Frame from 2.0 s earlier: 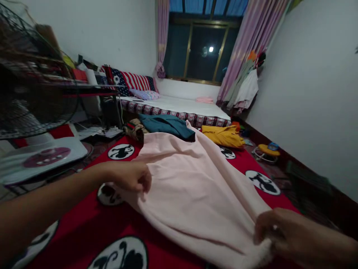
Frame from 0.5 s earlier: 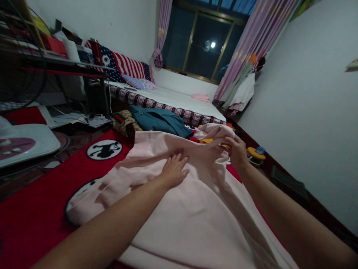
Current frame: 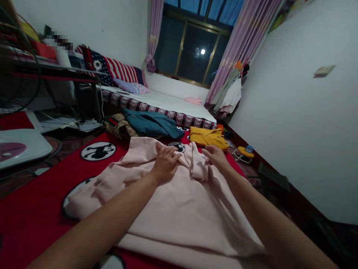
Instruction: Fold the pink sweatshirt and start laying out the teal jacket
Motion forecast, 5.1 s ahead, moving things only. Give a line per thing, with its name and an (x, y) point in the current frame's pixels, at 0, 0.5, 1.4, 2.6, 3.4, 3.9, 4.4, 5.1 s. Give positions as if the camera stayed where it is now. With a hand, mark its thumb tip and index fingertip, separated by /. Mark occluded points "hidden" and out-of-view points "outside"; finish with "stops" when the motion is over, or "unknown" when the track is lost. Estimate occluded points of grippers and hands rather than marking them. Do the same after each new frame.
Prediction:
pink sweatshirt: (176, 196) (174, 198) (175, 198) (174, 201) (176, 203) (173, 202) (180, 201) (180, 205)
left hand: (177, 165)/(183, 156) (169, 157)/(173, 158) (162, 151)/(165, 151) (169, 156)/(172, 157) (167, 160)/(171, 161) (168, 159)/(171, 161) (169, 157)/(174, 154) (135, 184)/(139, 168)
right hand: (200, 149)/(204, 149) (212, 147)/(206, 147) (231, 169)/(232, 171) (227, 183)/(228, 184) (231, 180)/(226, 179) (186, 200)/(179, 197) (212, 157)/(214, 150) (221, 220)/(220, 205)

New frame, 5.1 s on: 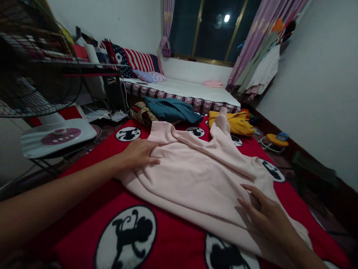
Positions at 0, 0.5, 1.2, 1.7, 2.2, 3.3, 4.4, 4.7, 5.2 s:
pink sweatshirt: (199, 182) (196, 179) (196, 178) (191, 176) (190, 174) (195, 180) (195, 185) (197, 184) (202, 187)
left hand: (158, 161)/(161, 149) (152, 152)/(143, 149) (172, 131)/(175, 122) (179, 132)/(178, 130) (163, 128)/(167, 127) (148, 142)/(151, 146) (199, 153)/(199, 154) (203, 153)/(204, 154) (203, 163)/(199, 167)
right hand: (240, 198)/(240, 186) (246, 193)/(239, 183) (202, 160)/(200, 161) (225, 136)/(230, 133) (231, 135)/(236, 133) (206, 159)/(203, 159) (235, 157)/(239, 155) (259, 148)/(258, 148) (213, 158)/(213, 162)

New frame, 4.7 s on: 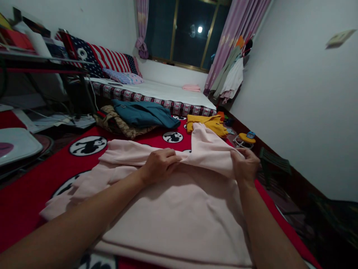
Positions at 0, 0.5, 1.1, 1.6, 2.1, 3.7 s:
left hand: (179, 162)/(180, 163) (180, 173)/(176, 177) (131, 140)/(135, 141) (131, 141)/(119, 143) (120, 139)/(122, 132) (168, 167)/(169, 156)
right hand: (231, 151)/(231, 151) (189, 166)/(190, 169) (176, 155)/(177, 151) (154, 158)/(156, 152) (147, 159)/(150, 165) (209, 146)/(211, 144)

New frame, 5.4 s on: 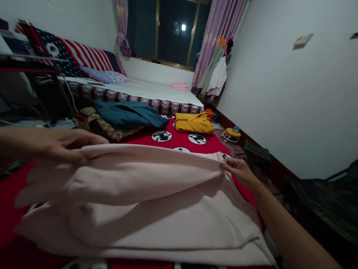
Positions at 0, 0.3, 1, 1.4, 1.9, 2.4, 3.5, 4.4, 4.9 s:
pink sweatshirt: (151, 198) (155, 202) (160, 202) (159, 201) (159, 201) (159, 202) (156, 192) (155, 197) (168, 201)
right hand: (220, 165)/(221, 169) (212, 161)/(216, 168) (214, 172)/(211, 169) (184, 169)/(177, 168) (176, 173)/(175, 169) (187, 169)/(186, 169) (221, 171)/(220, 171) (202, 156)/(199, 149) (174, 171)/(171, 169)

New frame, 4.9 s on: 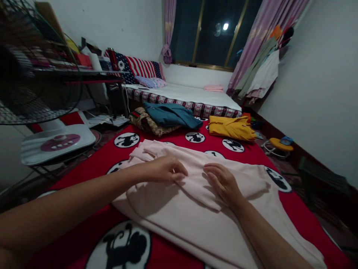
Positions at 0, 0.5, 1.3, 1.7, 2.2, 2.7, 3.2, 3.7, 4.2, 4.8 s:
pink sweatshirt: (201, 200) (202, 203) (211, 205) (218, 204) (256, 223) (253, 222) (206, 163) (206, 171) (209, 172) (204, 173)
left hand: (184, 177)/(189, 175) (152, 150)/(149, 146) (163, 149)/(160, 156) (198, 148)/(200, 146) (238, 221)/(243, 191) (224, 187)/(217, 166) (191, 147)/(192, 134) (188, 195)/(200, 188) (186, 185)/(190, 189) (209, 163)/(208, 152)
right hand: (209, 173)/(205, 170) (194, 183)/(192, 183) (159, 162)/(168, 139) (206, 157)/(205, 148) (291, 206)/(281, 194) unknown

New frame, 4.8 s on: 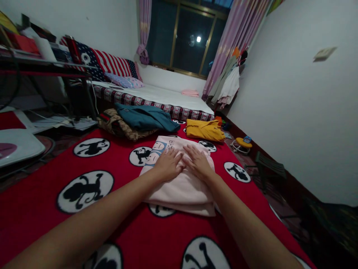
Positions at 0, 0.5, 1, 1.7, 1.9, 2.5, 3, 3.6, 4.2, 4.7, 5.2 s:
pink sweatshirt: (182, 176) (180, 177) (181, 177) (181, 177) (181, 177) (182, 176) (182, 177) (180, 175) (206, 112) (203, 126) (205, 126)
left hand: (185, 165)/(185, 155) (181, 159)/(175, 149) stops
right hand: (186, 158)/(185, 149) (190, 153)/(192, 147) (191, 155)/(190, 148) (192, 153)/(193, 147) (192, 153)/(193, 147) (192, 153)/(193, 147) (196, 152)/(202, 149) (196, 163)/(201, 155) (212, 89)/(214, 85) (210, 117)/(218, 112) (193, 137)/(197, 131)

